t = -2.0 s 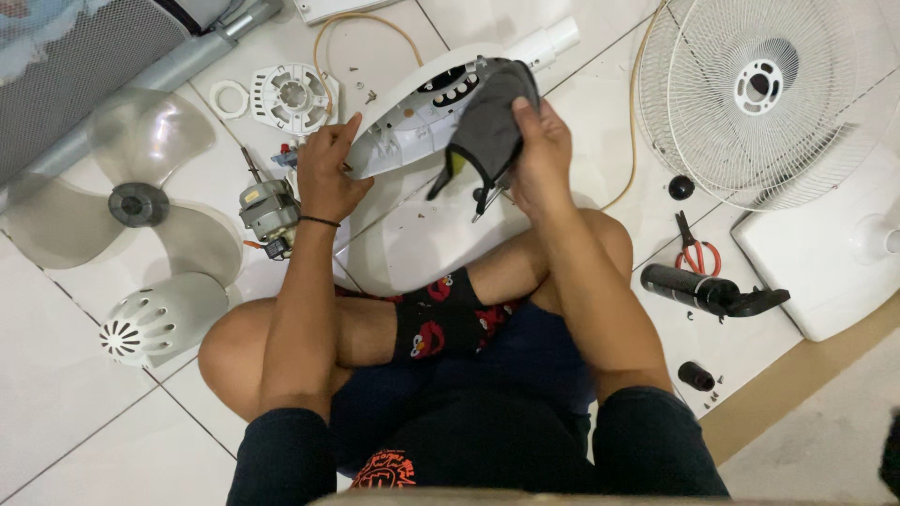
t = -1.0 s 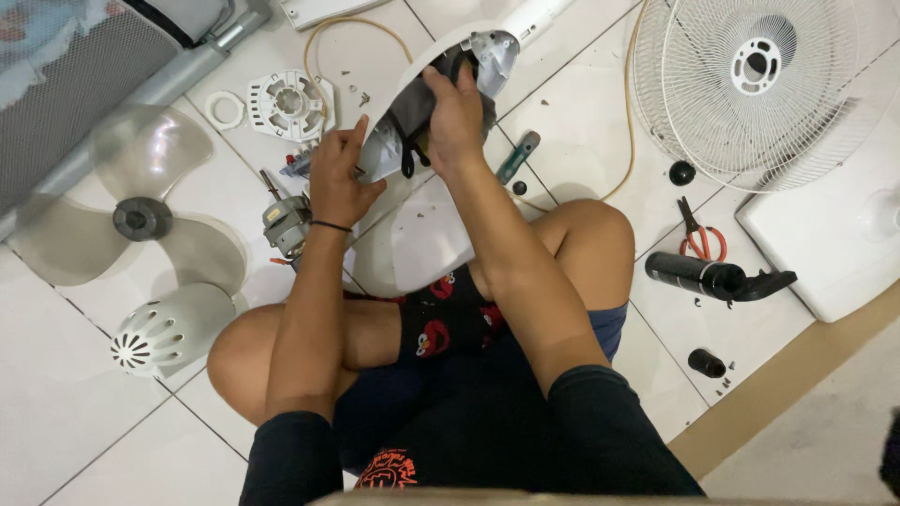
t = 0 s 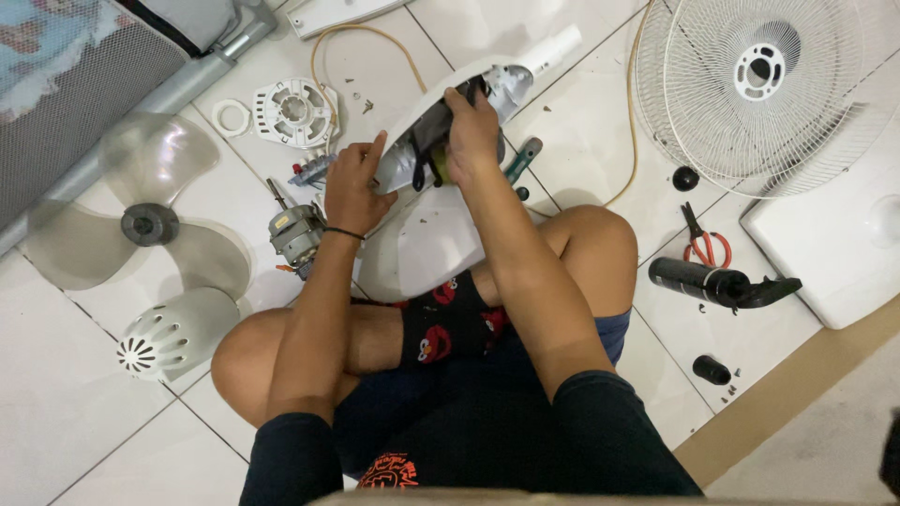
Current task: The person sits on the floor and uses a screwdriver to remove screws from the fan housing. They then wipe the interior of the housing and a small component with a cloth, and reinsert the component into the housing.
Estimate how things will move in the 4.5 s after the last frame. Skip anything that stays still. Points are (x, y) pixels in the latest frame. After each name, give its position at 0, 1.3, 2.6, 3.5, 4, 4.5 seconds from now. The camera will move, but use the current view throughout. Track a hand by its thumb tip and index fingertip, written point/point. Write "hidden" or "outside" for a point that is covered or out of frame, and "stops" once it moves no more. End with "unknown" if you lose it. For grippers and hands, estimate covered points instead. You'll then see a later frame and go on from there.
grey and yellow cleaning cloth: (436, 129) (440, 123) (441, 146) (414, 156) (408, 176) (376, 203)
long white fan housing: (450, 101) (450, 86) (432, 104) (428, 120) (431, 125) (436, 120)
left hand: (392, 196)/(385, 133) (388, 184)/(373, 120) (382, 188)/(367, 122) (325, 220)/(336, 223) (319, 196)/(334, 188) (330, 194)/(341, 189)
right hand: (449, 89)/(447, 81) (386, 142)/(422, 87) (447, 155)/(450, 125) (427, 173)/(417, 165) (419, 191)/(405, 173) (369, 206)/(364, 177)

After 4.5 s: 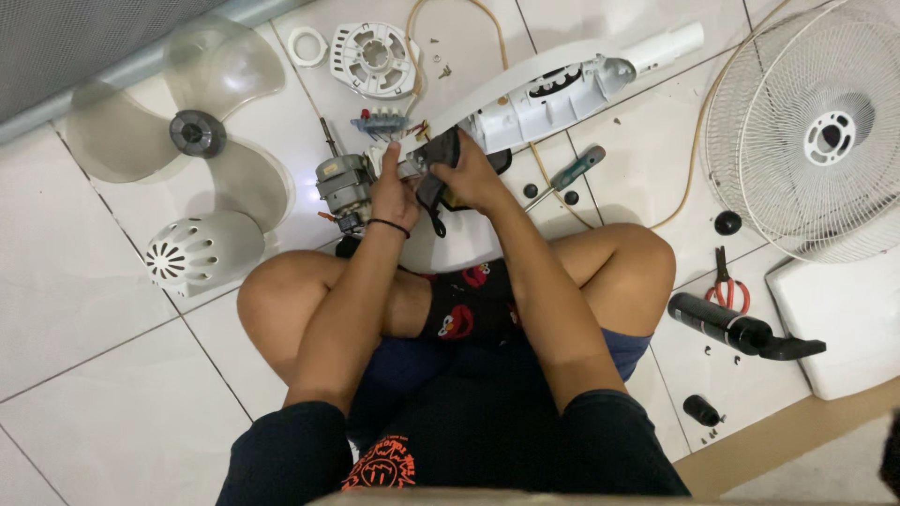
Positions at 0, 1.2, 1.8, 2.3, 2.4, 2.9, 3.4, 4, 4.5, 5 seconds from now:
grey and yellow cleaning cloth: (440, 169) (492, 169) (503, 166) (474, 122) (475, 129) (517, 125) (520, 172) (520, 167) (790, 245) (704, 231)
long white fan housing: (527, 101) (531, 99) (531, 94) (532, 87) (534, 98) (539, 95) (532, 114) (533, 110) (536, 120) (534, 137)
right hand: (433, 170)/(436, 139) (438, 180)/(439, 174) (514, 183)/(502, 155) (484, 141)/(479, 124) (485, 150)/(481, 140) (508, 154)/(505, 127) (511, 196)/(504, 181) (499, 193)/(489, 182) (846, 257)/(872, 247) (643, 198)/(662, 184)

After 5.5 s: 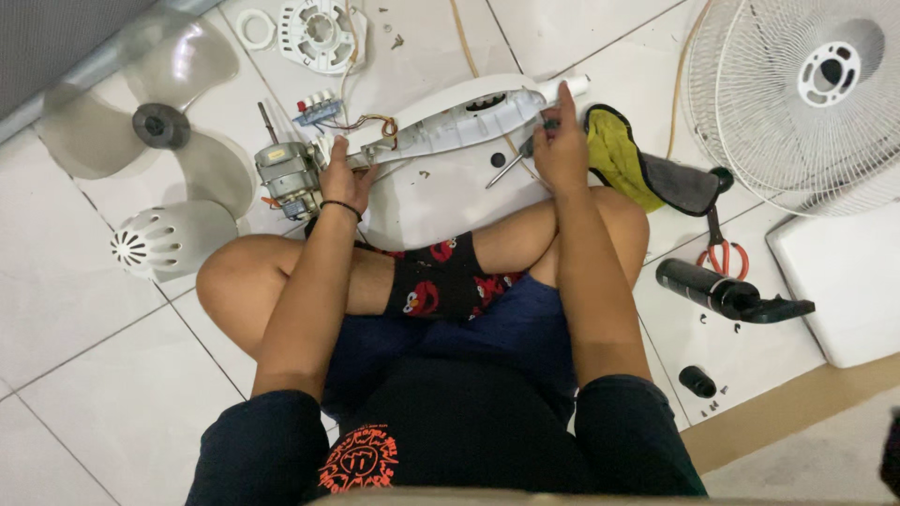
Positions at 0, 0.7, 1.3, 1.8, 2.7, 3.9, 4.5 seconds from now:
grey and yellow cleaning cloth: (644, 169) (654, 168) (646, 162) (649, 160) (427, 152) (427, 150) (422, 160)
long white fan housing: (464, 119) (451, 86) stops
push-button switch assembly: (318, 110) (322, 110) (321, 86) (325, 120) (396, 141) (396, 127) (410, 132)
left hand: (339, 139)/(348, 142) (314, 131)/(292, 102) (324, 107)/(307, 81) (303, 131)/(299, 114) (396, 152)/(388, 126) (406, 153)/(404, 142) (414, 158)/(408, 148)
right hand: (541, 130)/(568, 83) (566, 145)/(601, 122) (567, 138)/(597, 125) (580, 121)/(602, 116) (444, 175)/(434, 156) (436, 156)/(436, 137) (434, 161)/(427, 143)

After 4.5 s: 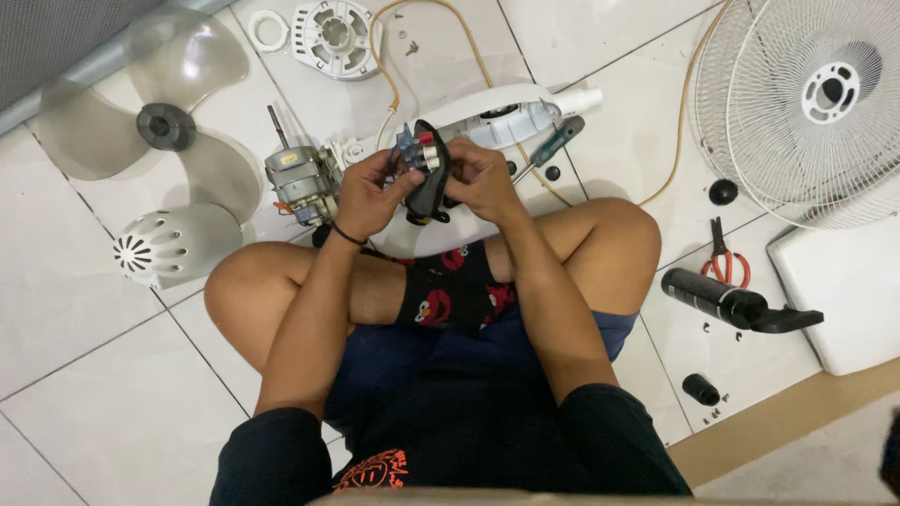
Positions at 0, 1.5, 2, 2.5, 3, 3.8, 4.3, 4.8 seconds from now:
push-button switch assembly: (415, 149) (404, 141) (401, 136) (405, 139) (409, 141) (421, 157) (422, 153) (399, 139)
left hand: (419, 176)/(413, 165) (406, 164)/(409, 165) (402, 164)/(410, 157) (408, 167)/(413, 158) (415, 171)/(409, 169) (420, 176)/(407, 155) (420, 178)/(409, 156) (400, 163)/(400, 152)
right hand: (439, 180)/(432, 162) (463, 149)/(459, 149) (431, 170)/(431, 159) (429, 169)/(431, 160) (435, 167)/(440, 152) (439, 167)/(432, 149) (442, 165)/(434, 150) (452, 155)/(446, 137)

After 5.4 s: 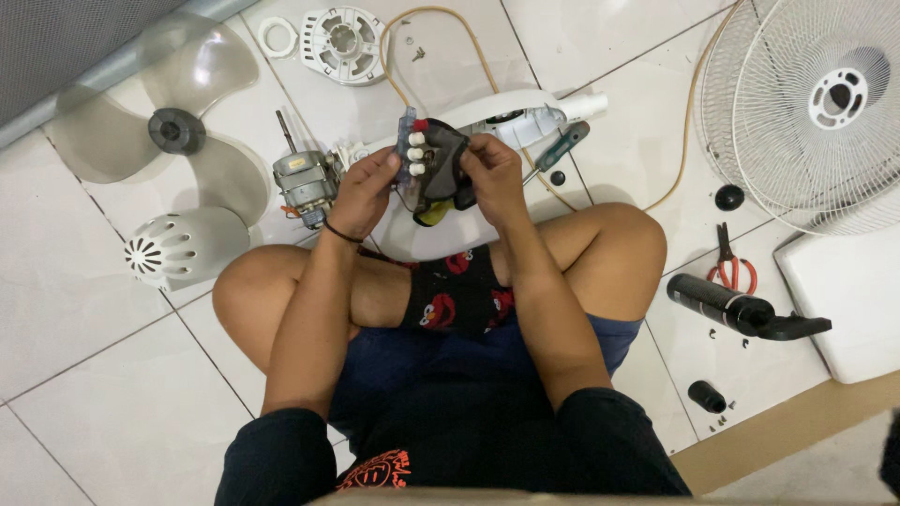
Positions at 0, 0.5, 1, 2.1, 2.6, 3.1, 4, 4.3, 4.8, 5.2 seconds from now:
grey and yellow cleaning cloth: (442, 171) (427, 194) (426, 193) (433, 192) (434, 189) (432, 187) (431, 188) (431, 186) (443, 182) (444, 285)
push-button switch assembly: (412, 148) (416, 151) (423, 144) (425, 148) (431, 146) (421, 144) (422, 147) (422, 146) (427, 151) (443, 251)
left hand: (397, 158)/(419, 154) (397, 161)/(419, 150) (405, 163)/(419, 149) (418, 171)/(415, 147) (419, 172)/(415, 148) (414, 168)/(411, 145) (421, 173)/(416, 148) (421, 170)/(413, 146) (419, 172)/(420, 153) (439, 272)/(434, 253)
right hand: (458, 153)/(459, 150) (430, 161)/(427, 159) (426, 167)/(430, 165) (439, 152)/(437, 152) (446, 156)/(445, 162) (433, 164)/(437, 150) (432, 155)/(438, 151) (437, 152)/(438, 150) (466, 154)/(463, 154) (456, 259)/(459, 244)

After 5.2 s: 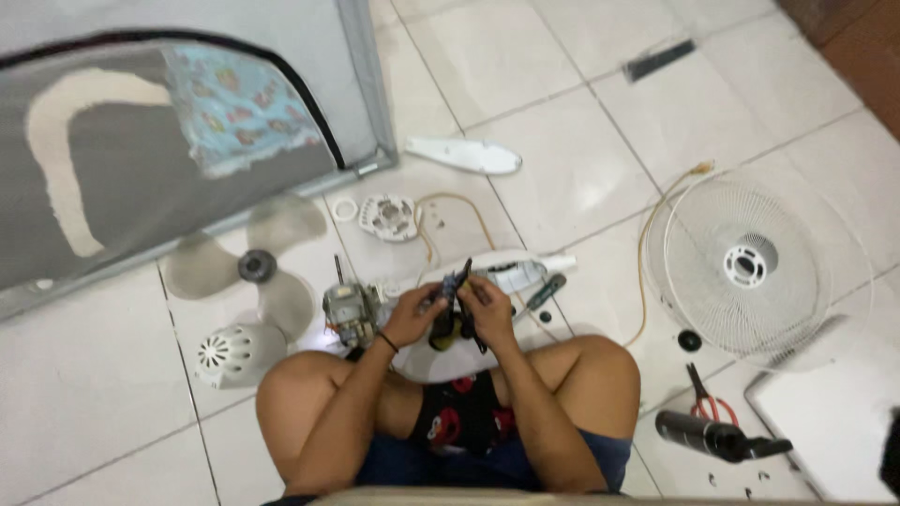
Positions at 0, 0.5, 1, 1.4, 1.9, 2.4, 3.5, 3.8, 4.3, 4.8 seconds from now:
grey and yellow cleaning cloth: (450, 318) (452, 296) (440, 220) (445, 214) (433, 205) (429, 193) (436, 204) (432, 209) (462, 208) (453, 209)
push-button switch assembly: (450, 285) (428, 264) (407, 189) (413, 190) (414, 192) (413, 198) (391, 183) (399, 196) (397, 199) (423, 201)
left hand: (445, 303)/(441, 287) (434, 277)/(429, 259) (414, 202)/(411, 182) (416, 206)/(411, 183) (420, 204)/(414, 182) (421, 209)/(420, 191) (384, 190)/(389, 180) (388, 198)/(394, 179) (388, 202)/(395, 178) (417, 204)/(413, 182)
right hand: (462, 293)/(464, 280) (447, 268)/(448, 258) (422, 192)/(419, 179) (433, 186)/(431, 175) (429, 189)/(429, 180) (431, 190)/(431, 185) (472, 189)/(469, 177) (437, 215)/(443, 187) (482, 209)/(468, 197) (444, 225)/(443, 216)

